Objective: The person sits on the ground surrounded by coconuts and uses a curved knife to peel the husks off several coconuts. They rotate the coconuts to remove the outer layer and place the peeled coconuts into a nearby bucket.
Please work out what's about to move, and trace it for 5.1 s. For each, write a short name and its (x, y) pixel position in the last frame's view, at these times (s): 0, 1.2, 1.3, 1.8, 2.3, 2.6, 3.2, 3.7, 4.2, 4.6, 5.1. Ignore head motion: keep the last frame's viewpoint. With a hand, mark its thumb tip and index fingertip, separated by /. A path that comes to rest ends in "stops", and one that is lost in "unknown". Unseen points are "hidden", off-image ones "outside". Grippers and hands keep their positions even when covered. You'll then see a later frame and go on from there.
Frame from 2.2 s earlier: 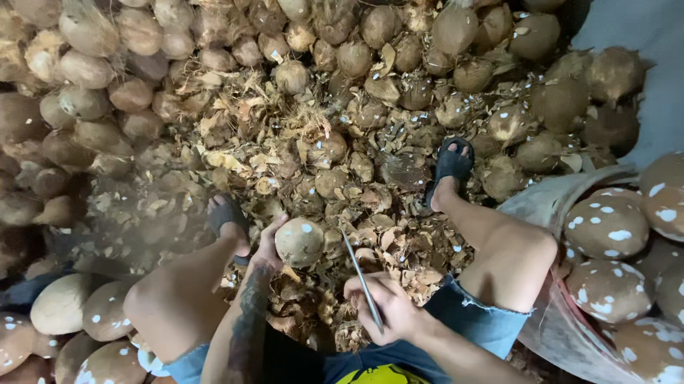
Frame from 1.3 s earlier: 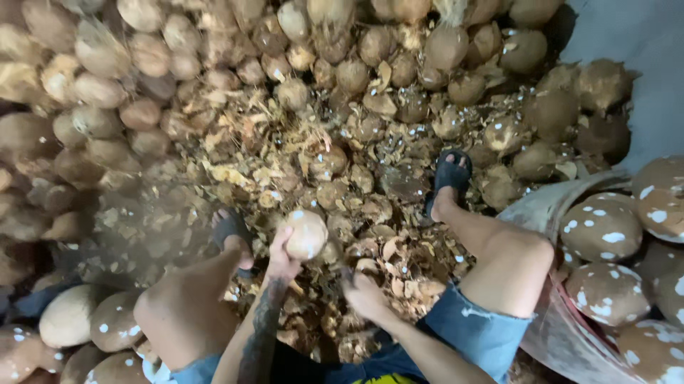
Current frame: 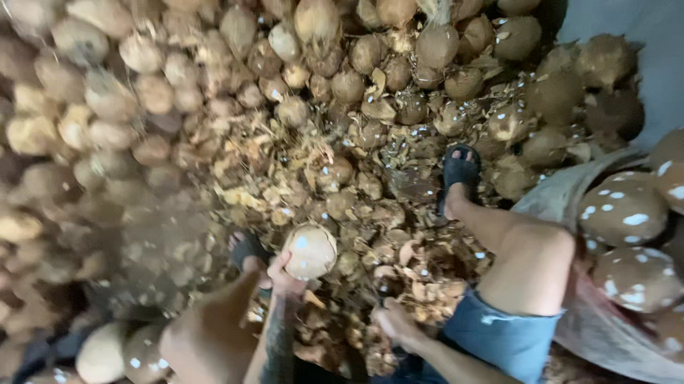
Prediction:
pale brown coconut with white spots: (310, 252) (306, 246) (303, 251) (301, 250) (307, 256) (304, 252) (308, 264) (310, 266) (308, 260) (304, 259) (309, 262)
curved knife: (379, 301) (368, 249) (374, 247) (366, 278) (370, 292) (393, 311) (372, 312) (393, 301) (377, 264) (382, 288) (376, 296)
left hand: (287, 255)/(304, 237) (274, 244)/(304, 241) (278, 240)/(303, 236) (282, 238)/(303, 234) (287, 245)/(300, 242) (287, 243)/(300, 240) (295, 243)/(311, 247) (299, 244)/(311, 251) (291, 240)/(306, 244) (276, 245)/(306, 241) (291, 244)/(306, 245)
right hand: (375, 319)/(379, 322) (353, 288)/(353, 286) (360, 298)/(353, 294) (369, 303)/(368, 309) (367, 308)/(368, 313) (376, 324)/(359, 320) (373, 334)/(357, 318) (382, 327)/(367, 322) (379, 306)/(371, 303) (375, 308)/(382, 316) (371, 311)/(375, 315)

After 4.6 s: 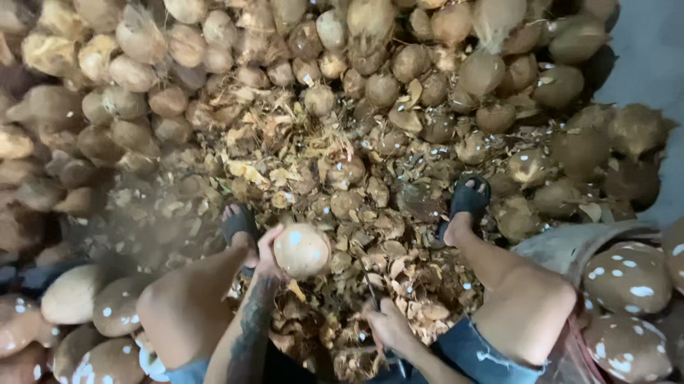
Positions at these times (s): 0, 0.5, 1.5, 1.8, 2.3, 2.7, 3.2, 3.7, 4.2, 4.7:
curved knife: (374, 297) (364, 302) (362, 296) (366, 286) (364, 285) (352, 280) (353, 281) (336, 276) (380, 313) (371, 290)
left hand: (277, 229)/(306, 232) (292, 232)/(306, 236) stops
right hand: (363, 315)/(368, 324) (356, 316)/(360, 321) (365, 292)/(351, 309) (365, 301)/(356, 314) (369, 313)/(359, 312) (363, 317)/(366, 296) (363, 309)/(361, 316) (354, 311)/(347, 302) (364, 339)/(350, 324) (358, 324)/(349, 319)

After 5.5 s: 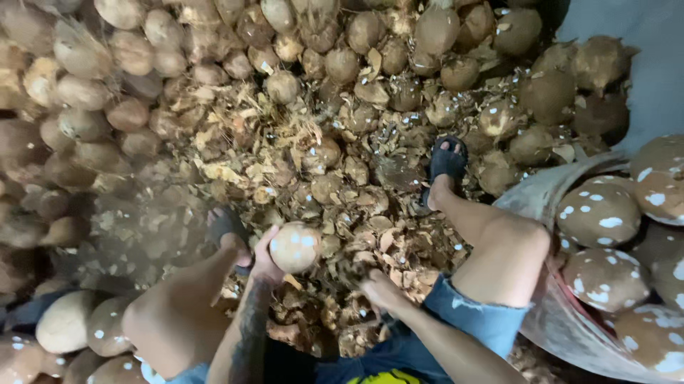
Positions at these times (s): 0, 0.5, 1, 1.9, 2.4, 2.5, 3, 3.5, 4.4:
curved knife: (360, 277) (342, 270) (344, 265) (352, 275) (342, 258) (346, 285) (348, 274) (355, 256) (360, 282)
left hand: (277, 230)/(302, 230) (287, 228)/(301, 235) (278, 227)/(296, 232) (279, 228)/(289, 227) (278, 228)/(287, 228) (284, 227)/(294, 228) (286, 233)/(297, 232) (286, 231)/(297, 226) (275, 230)/(294, 224)
right hand: (365, 292)/(365, 295) (346, 287)/(349, 285) (354, 289)/(358, 301) (341, 311)/(333, 297) (351, 302)/(338, 293) (346, 308)/(341, 295) (339, 311)/(335, 300) (349, 293)/(337, 290) (353, 288)/(363, 296)

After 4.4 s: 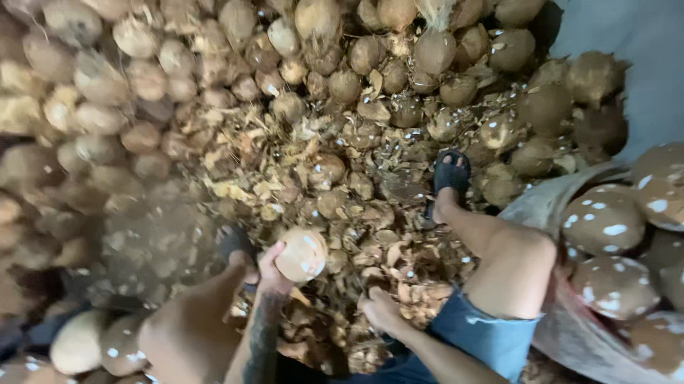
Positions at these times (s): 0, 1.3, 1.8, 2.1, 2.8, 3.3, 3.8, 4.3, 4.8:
curved knife: (367, 295) (367, 274) (365, 266) (361, 294) (364, 284) (348, 280) (375, 300) (365, 287) (353, 285)
left hand: (282, 245)/(300, 239) (302, 246)/(311, 244) (295, 244)/(308, 239) (284, 247)/(304, 237) (284, 244)/(308, 244) (282, 244)/(297, 240) (286, 243)/(302, 246) (295, 241)/(301, 241) (287, 243)/(306, 238)
right hand: (360, 301)/(370, 310) (366, 299)/(357, 302) (363, 294)/(354, 300) (361, 316)/(370, 294) (369, 301)/(374, 308) (349, 309)/(339, 304) (359, 309)/(350, 308) (363, 312)/(354, 309) (355, 311)/(348, 317)

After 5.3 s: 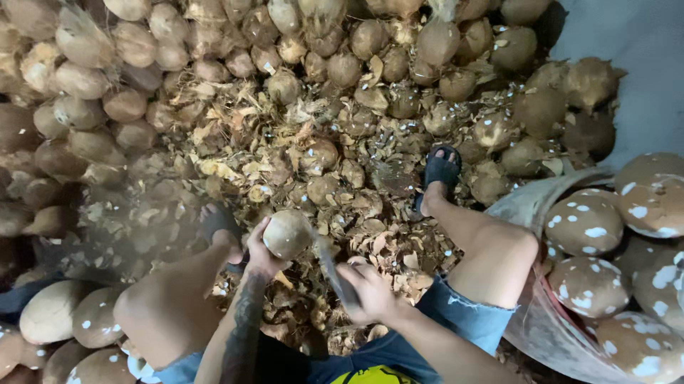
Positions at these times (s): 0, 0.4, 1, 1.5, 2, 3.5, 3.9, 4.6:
curved knife: (333, 269) (328, 262) (365, 294) (368, 288) (350, 260) (353, 249) (355, 271) (337, 252)
right hand: (341, 295)/(329, 280) (335, 299)/(331, 299) (354, 304)/(347, 303) (357, 311)/(345, 301) (345, 302)/(336, 300) (355, 281)/(345, 278) (344, 286)/(338, 278) (348, 292)/(342, 285)

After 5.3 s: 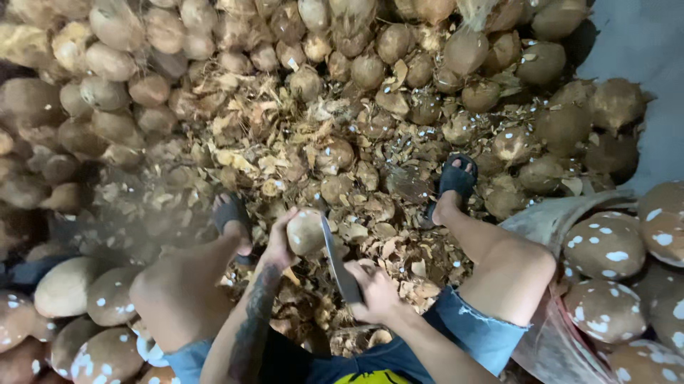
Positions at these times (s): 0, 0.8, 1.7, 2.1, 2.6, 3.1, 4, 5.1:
pale brown coconut with white spots: (307, 231) (311, 235) (313, 244) (306, 237) stops
curved knife: (339, 263) (341, 261) (357, 258) (331, 293) (331, 264) (336, 266) (329, 291) (367, 268)
right hand: (350, 297)/(346, 279) (343, 289)/(341, 297) (359, 281)/(354, 275) (346, 309)/(343, 289) (353, 298)/(351, 285) (352, 291)/(350, 287) (351, 310)/(345, 284) (357, 303)/(352, 284)

